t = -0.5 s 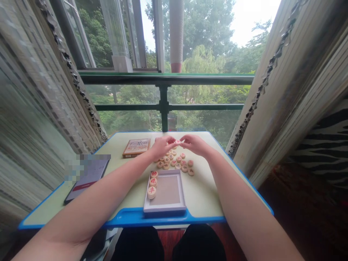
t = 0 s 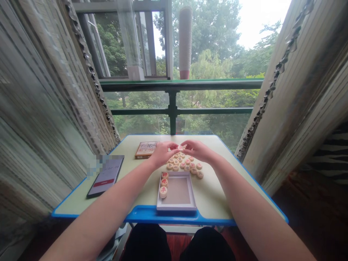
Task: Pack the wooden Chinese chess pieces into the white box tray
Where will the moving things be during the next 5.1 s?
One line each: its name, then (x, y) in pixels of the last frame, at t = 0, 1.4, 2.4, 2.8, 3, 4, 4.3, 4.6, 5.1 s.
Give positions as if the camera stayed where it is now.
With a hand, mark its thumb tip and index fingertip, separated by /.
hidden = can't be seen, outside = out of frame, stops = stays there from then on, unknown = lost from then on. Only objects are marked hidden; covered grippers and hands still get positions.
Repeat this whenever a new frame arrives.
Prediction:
wooden chess piece with red chariot character: (181, 148) (165, 165) (163, 193) (162, 198) (161, 200) stops
left hand: (181, 149)/(180, 148) (165, 168)/(164, 164) (160, 202)/(161, 194) (159, 204)/(162, 198) (158, 206)/(161, 199) (158, 204)/(158, 198) (158, 203)/(158, 197) (158, 203)/(158, 197) (157, 204)/(161, 200)
right hand: (182, 150)/(181, 149) (166, 169)/(166, 165) (166, 200)/(166, 192) (165, 205)/(165, 199) (163, 207)/(164, 200) (163, 207)/(161, 200) (164, 208)/(161, 200) (164, 209)/(162, 202) (165, 212)/(161, 205)

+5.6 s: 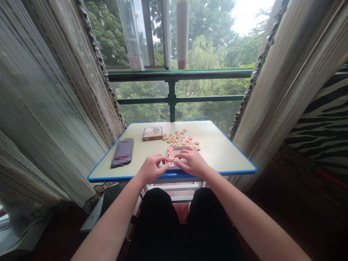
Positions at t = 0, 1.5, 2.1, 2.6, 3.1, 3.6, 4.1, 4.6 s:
left hand: (169, 165)/(170, 163) (169, 164)/(169, 167) (169, 166)/(168, 162) (170, 162)/(167, 155) (178, 128)/(176, 128) (189, 129)/(188, 129) (192, 137)/(192, 138) (190, 135)/(191, 137)
right hand: (175, 162)/(174, 159) (175, 165)/(174, 166) (179, 167)/(177, 161) (185, 151)/(182, 148) (188, 128)/(185, 127) (197, 135)/(194, 134) (198, 138)/(196, 138) (196, 139)/(196, 139)

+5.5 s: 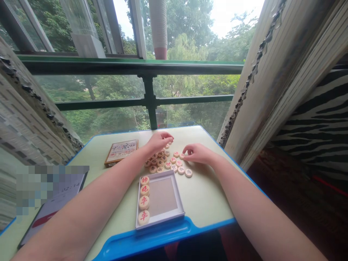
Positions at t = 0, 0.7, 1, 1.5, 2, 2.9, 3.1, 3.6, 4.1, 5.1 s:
wooden chess piece with red horse character: (182, 156) (182, 143) (182, 141) (183, 141) (180, 142) (147, 178) (139, 205) (139, 215) (140, 215) (142, 216)
left hand: (173, 138)/(174, 140) (182, 145)/(182, 140) (182, 143)/(182, 140) (183, 143)/(182, 140) (181, 146)/(180, 142) (142, 190)/(145, 178) (135, 219)/(139, 199) (136, 233)/(139, 216) (135, 231)/(137, 215) (115, 204)/(124, 188)
right hand: (183, 157)/(183, 155) (183, 146)/(183, 144) (183, 143)/(183, 142) (183, 143)/(183, 142) (181, 146)/(181, 143) (145, 192)/(146, 177) (141, 216)/(141, 205) (141, 227)/(142, 218) (142, 226)/(142, 219) (157, 188)/(155, 184)

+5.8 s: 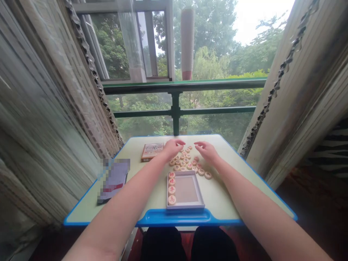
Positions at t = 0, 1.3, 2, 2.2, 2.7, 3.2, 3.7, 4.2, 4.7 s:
left hand: (182, 146)/(186, 145) (184, 151)/(189, 152) (186, 148)/(188, 149) (184, 150)/(187, 150) (185, 149)/(186, 150) (177, 152)/(181, 150) (183, 152)/(183, 151) (189, 152)/(192, 150) (190, 152)/(192, 153)
right hand: (196, 145)/(193, 143) (198, 150)/(197, 151) (202, 150)/(197, 149) (199, 152)/(197, 151) (194, 162)/(192, 161) (195, 162)/(193, 160) (199, 166)/(198, 163) (198, 165)/(198, 163) (198, 155)/(197, 157)

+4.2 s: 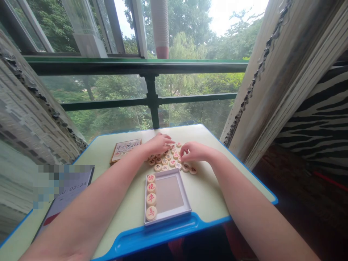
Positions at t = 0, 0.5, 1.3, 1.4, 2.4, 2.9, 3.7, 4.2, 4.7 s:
round wooden chess piece with red character: hidden (174, 150) (177, 144) (177, 144) (176, 139) (171, 142) (160, 171) (158, 179) (158, 180)
left hand: (171, 147)/(174, 144) (172, 146)/(174, 147) (176, 143)/(175, 142) (176, 144)/(176, 143) (176, 141)/(176, 140) (170, 144)/(170, 143) (157, 174)/(160, 172) (152, 170)/(158, 170) (150, 171)/(157, 172)
right hand: (182, 160)/(181, 158) (181, 150)/(180, 151) (177, 145)/(177, 143) (177, 145)/(177, 144) (177, 141)/(177, 140) (172, 144)/(173, 142) (159, 176)/(163, 171) (161, 181)/(164, 180) (161, 180)/(163, 181)

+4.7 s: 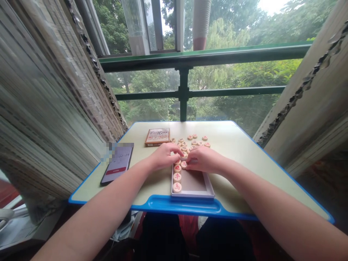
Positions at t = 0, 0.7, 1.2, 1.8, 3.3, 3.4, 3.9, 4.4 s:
left hand: (178, 155)/(184, 158) (179, 155)/(183, 157) (180, 147)/(181, 143) (179, 145)/(180, 139) (196, 136)/(195, 134) (196, 137)/(196, 135) (196, 135)/(196, 135) (199, 137)/(198, 135)
right hand: (187, 165)/(189, 166) (190, 161)/(192, 163) (198, 141)/(198, 141) (208, 133)/(208, 133) (206, 136)/(204, 135) (205, 135)/(203, 133) (201, 135)/(201, 135) (202, 137)/(200, 136)

